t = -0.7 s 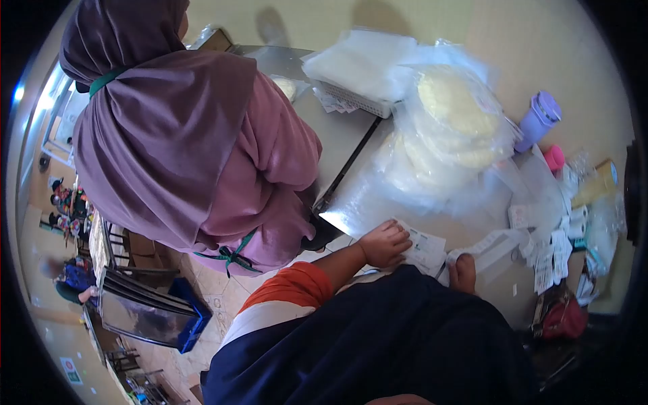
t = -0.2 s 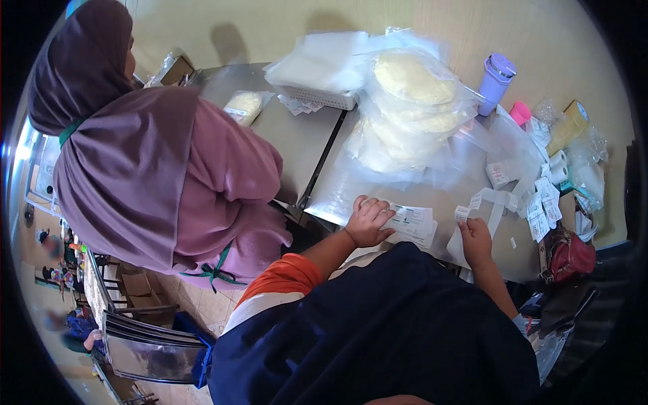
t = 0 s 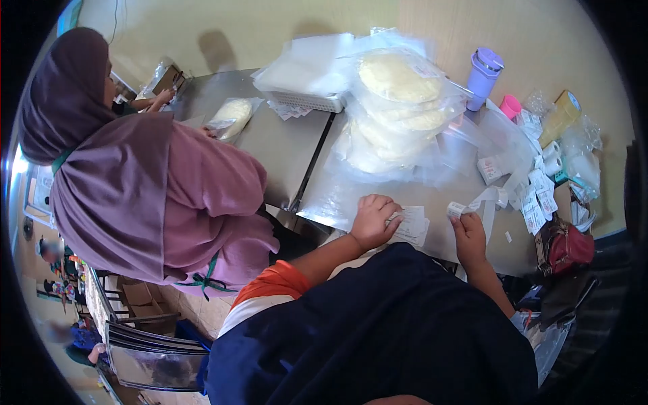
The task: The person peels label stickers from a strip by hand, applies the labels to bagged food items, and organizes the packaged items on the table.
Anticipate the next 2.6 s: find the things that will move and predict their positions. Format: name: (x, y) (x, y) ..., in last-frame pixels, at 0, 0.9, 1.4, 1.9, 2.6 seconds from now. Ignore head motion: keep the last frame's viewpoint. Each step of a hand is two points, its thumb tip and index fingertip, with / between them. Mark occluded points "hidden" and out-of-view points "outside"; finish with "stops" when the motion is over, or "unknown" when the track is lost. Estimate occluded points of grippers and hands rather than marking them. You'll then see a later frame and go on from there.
long white strip of label stickers: (484, 196) (453, 200) (454, 200) (446, 206) (442, 205)
left hand: (400, 221)/(400, 211) (424, 235)/(424, 224) (416, 232)/(417, 226) (389, 219)/(385, 217) (376, 216)/(372, 195)
right hand: (453, 220)/(456, 226) (435, 229)/(433, 238) (437, 226)/(434, 240) (414, 239)/(417, 240) (417, 239)/(418, 238)

